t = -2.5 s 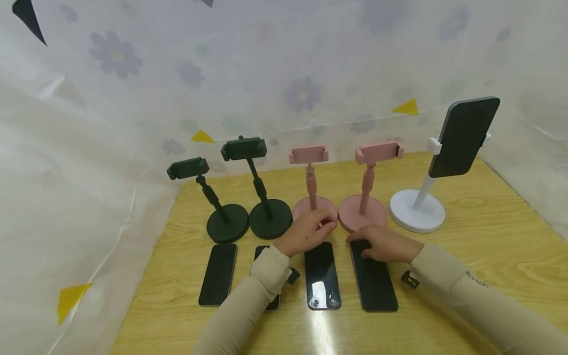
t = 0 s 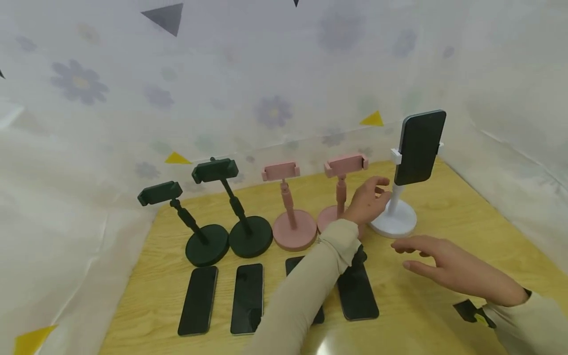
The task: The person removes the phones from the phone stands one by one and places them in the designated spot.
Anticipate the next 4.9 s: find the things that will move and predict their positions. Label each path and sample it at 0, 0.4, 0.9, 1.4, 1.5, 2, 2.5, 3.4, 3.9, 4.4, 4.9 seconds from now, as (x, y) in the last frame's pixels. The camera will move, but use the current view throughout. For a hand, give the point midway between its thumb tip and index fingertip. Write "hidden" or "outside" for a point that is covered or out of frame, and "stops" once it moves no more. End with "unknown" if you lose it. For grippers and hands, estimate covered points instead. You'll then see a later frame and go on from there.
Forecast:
white phone stand: (397, 192) (401, 192) (400, 192) (401, 203) (402, 205) (405, 220) (407, 229) stops
large black phone with blue-gray edge: (420, 148) (421, 148) (420, 150) (422, 163) (422, 165) (424, 182) stops
left hand: (394, 185) (414, 176) (409, 182) (414, 190) (415, 193) (420, 211) (423, 220) stops
right hand: (400, 256) (405, 265) (413, 264) (422, 257) (426, 254) (463, 214) (447, 156) (414, 158) (411, 155) stops

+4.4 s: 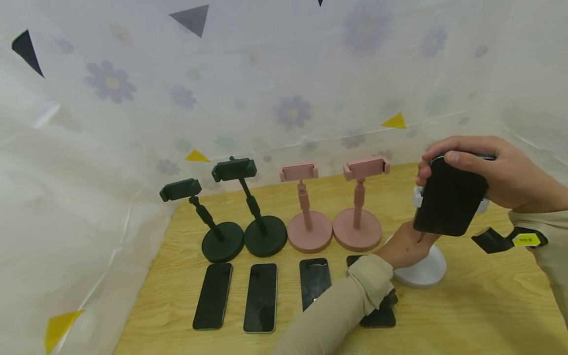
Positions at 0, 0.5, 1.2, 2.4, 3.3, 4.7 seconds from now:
large black phone with blue-gray edge: (453, 195) (453, 193) (456, 188) (458, 185) (461, 181) hidden
right hand: (439, 158) (440, 157) (444, 151) (446, 144) (449, 141) unknown

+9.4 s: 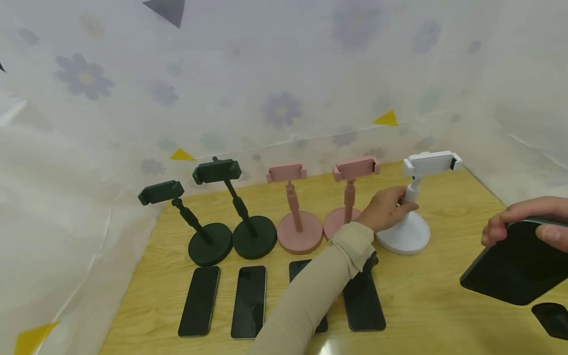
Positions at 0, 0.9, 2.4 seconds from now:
large black phone with blue-gray edge: (522, 261) (478, 273) hidden
left hand: (420, 203) (393, 213) unknown
right hand: (508, 220) (458, 235) unknown

